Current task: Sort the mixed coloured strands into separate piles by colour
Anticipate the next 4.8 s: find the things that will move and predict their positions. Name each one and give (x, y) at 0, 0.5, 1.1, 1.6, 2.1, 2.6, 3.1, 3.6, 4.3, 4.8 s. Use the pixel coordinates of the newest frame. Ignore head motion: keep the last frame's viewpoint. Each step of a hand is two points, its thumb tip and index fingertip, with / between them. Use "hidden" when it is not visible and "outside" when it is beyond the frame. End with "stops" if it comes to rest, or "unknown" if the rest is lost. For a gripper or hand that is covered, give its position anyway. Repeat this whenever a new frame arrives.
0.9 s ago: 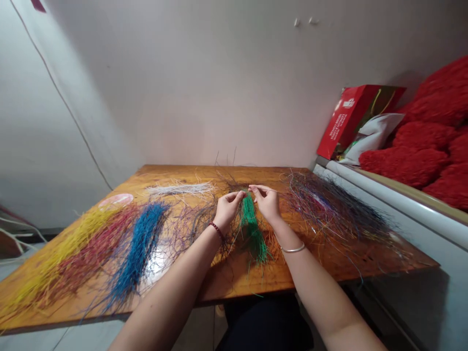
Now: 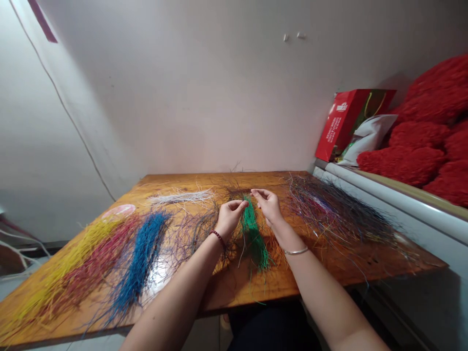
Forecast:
small bunch of dark thin strands: (244, 198) (242, 198) (236, 195) (235, 195) (234, 197) (233, 199) (232, 199) (231, 198) (236, 195) (239, 198)
left hand: (250, 203)/(249, 205) (246, 201)/(246, 205) (240, 195)/(242, 199) (237, 194)/(238, 196) (233, 195)/(234, 196) (231, 196)/(233, 196) (229, 195)/(232, 196) (226, 194)/(227, 194) (237, 193)/(236, 197) (243, 197)/(243, 199)
right hand: (252, 190)/(251, 192) (251, 192)/(250, 194) (253, 191)/(254, 195) (254, 190)/(254, 194) (255, 190)/(254, 195) (252, 193)/(253, 197) (250, 196)/(252, 200) (252, 197)/(254, 202) (252, 192)/(250, 193) (244, 199)/(242, 200)

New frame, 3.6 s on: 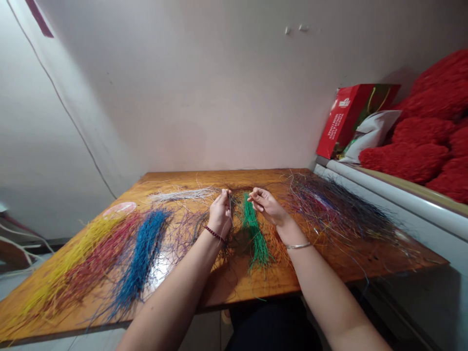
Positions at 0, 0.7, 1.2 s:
left hand: (226, 191)/(227, 192) (237, 191)/(236, 194) (243, 194)/(243, 196)
right hand: (252, 195)/(254, 199) (252, 190)/(251, 191) (244, 197)/(242, 197)

